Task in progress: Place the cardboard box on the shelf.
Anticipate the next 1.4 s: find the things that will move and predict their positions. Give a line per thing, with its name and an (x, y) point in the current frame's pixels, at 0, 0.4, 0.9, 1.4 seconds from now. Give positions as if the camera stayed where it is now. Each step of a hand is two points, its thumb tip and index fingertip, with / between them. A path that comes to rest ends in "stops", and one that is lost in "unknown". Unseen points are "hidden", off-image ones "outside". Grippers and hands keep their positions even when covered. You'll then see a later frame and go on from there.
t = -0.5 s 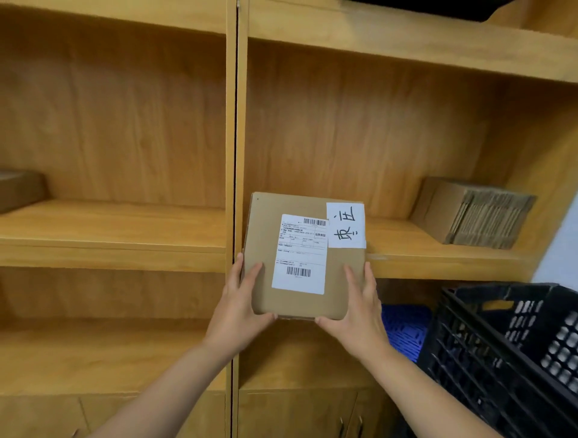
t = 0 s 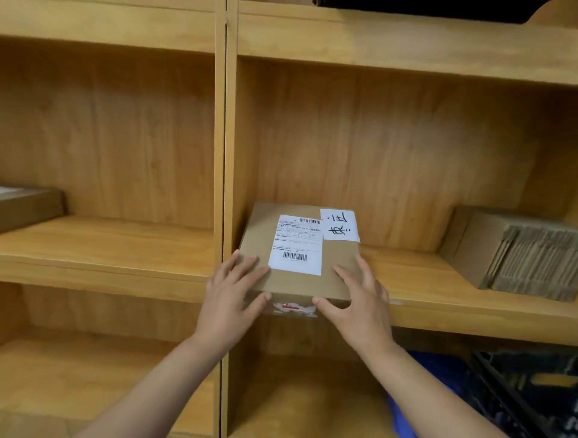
brown cardboard box with white labels: (301, 256) (300, 257) (301, 246) (296, 244)
left hand: (269, 292)/(267, 263) (267, 272)/(272, 251) (253, 265)/(271, 233) (250, 272)/(268, 233)
right hand: (315, 300)/(334, 264) (323, 277)/(336, 253) (334, 280)/(323, 240) (322, 281)/(330, 238)

